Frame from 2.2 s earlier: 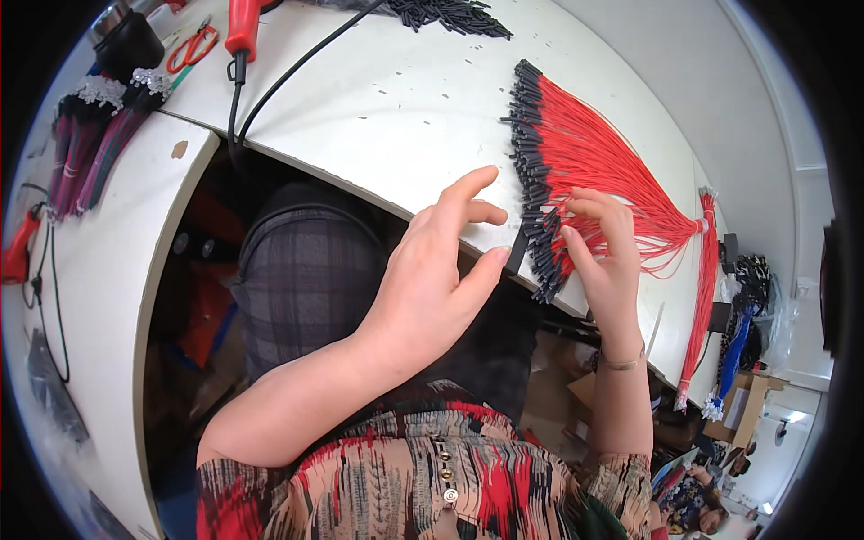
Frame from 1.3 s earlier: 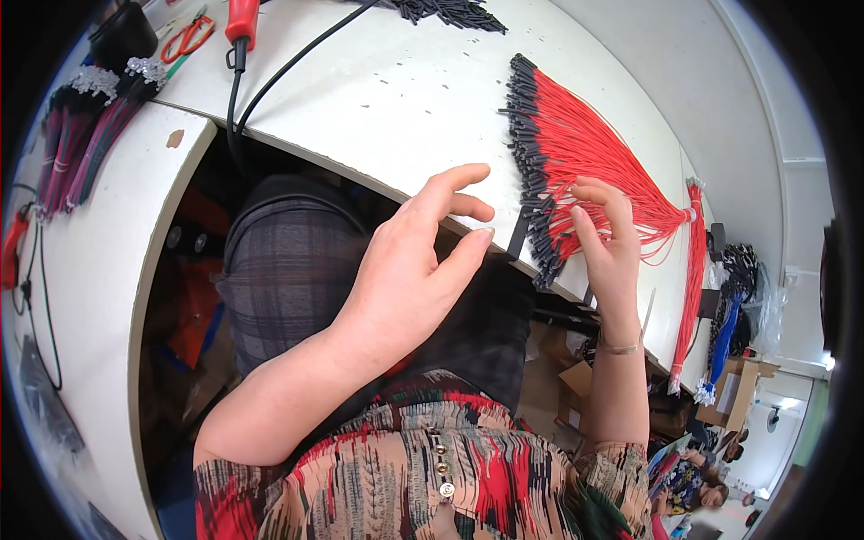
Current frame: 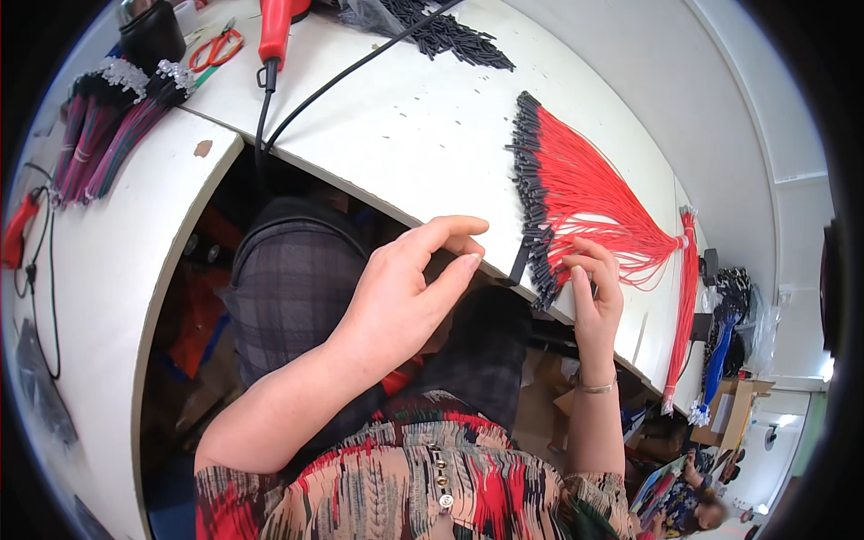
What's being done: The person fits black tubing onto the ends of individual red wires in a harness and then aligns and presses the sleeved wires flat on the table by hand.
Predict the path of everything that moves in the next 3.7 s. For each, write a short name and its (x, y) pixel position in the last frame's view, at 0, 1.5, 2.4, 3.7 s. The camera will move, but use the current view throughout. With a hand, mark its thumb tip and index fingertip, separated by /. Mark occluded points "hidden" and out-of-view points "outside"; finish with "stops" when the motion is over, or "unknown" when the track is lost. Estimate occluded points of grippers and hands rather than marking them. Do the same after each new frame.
left hand: (466, 262)/(477, 229) (499, 329)/(517, 278) (492, 251)/(510, 221) (496, 253)/(523, 216)
right hand: (576, 270)/(569, 260) (560, 219)/(556, 195) (553, 224)/(552, 211) (545, 224)/(546, 208)

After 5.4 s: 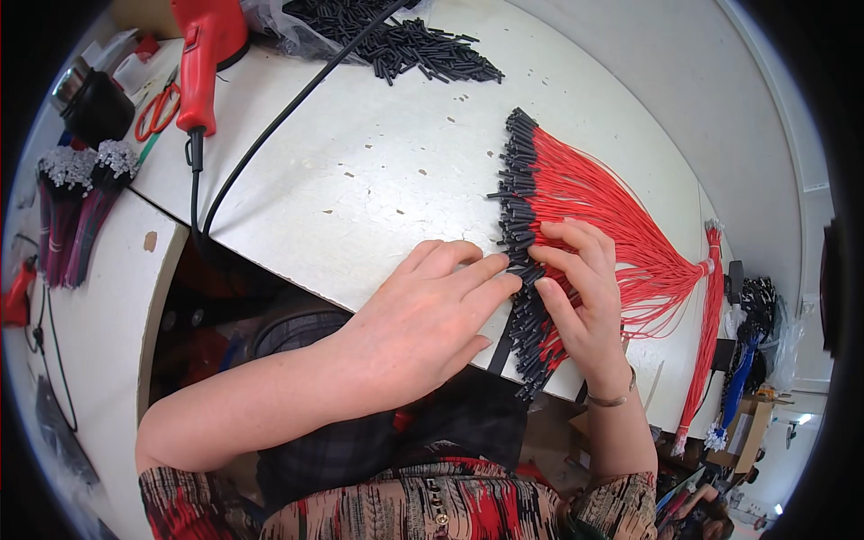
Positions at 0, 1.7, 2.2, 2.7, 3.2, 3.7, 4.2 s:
right hand: (537, 285)/(539, 254) (548, 272)/(546, 255) (546, 273)/(545, 256) (546, 274)/(546, 257) (547, 275)/(545, 258) (547, 263)/(544, 236) (547, 261)/(550, 254)

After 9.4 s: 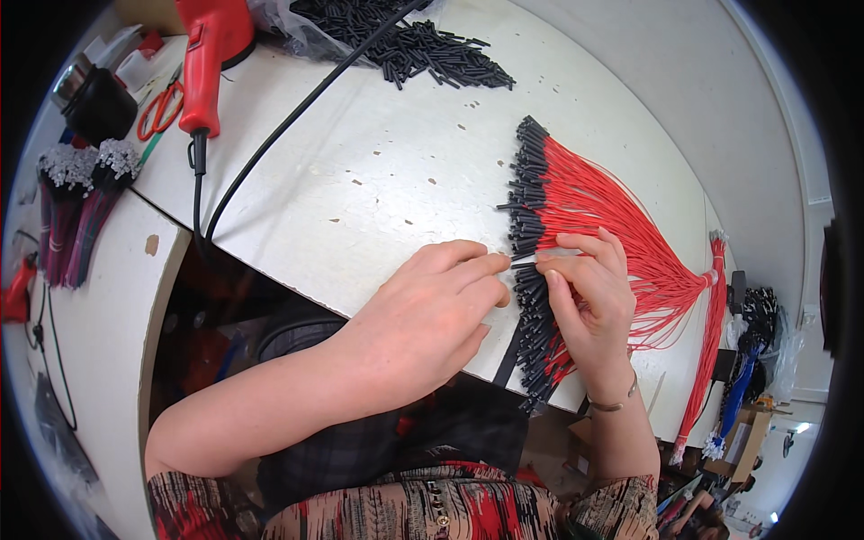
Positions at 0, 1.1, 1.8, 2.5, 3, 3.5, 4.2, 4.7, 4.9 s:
right hand: (551, 274)/(546, 271) (569, 244)/(563, 231) (564, 230)/(562, 222) (556, 233)/(554, 223) (553, 242)/(555, 237) (547, 238)/(548, 225) (546, 237)/(544, 215) stops

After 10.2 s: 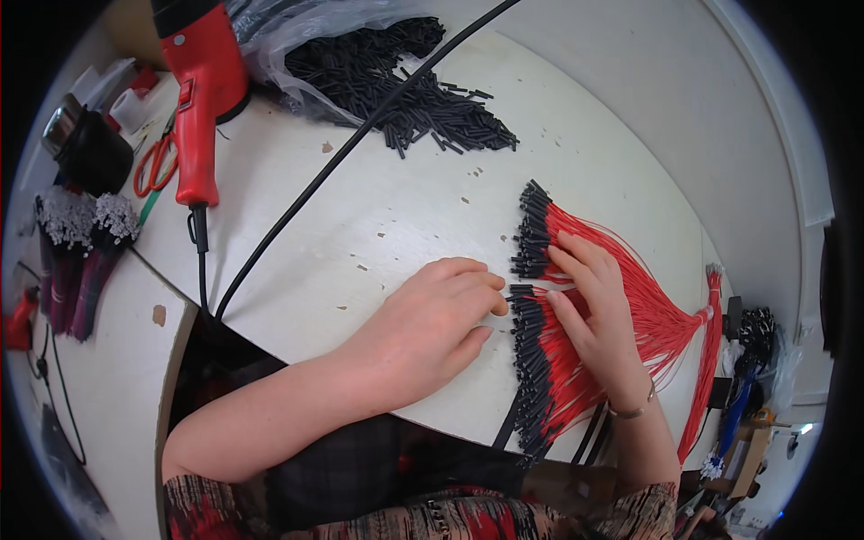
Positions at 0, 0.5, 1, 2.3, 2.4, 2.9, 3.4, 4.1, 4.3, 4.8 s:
left hand: (478, 331)/(496, 310) (481, 336)/(497, 313) (483, 346)/(495, 321) (481, 316)/(491, 300) (477, 305)/(488, 290) (491, 293)/(495, 275) (502, 293)/(499, 277) stops
right hand: (555, 297)/(555, 254) (570, 276)/(568, 233) (562, 242)/(563, 199) (621, 308)/(629, 262) (631, 332)/(638, 291) (619, 374)/(630, 344) (570, 407)/(572, 377) (533, 414)/(541, 387) (528, 419)/(538, 388) (506, 421)/(530, 377)

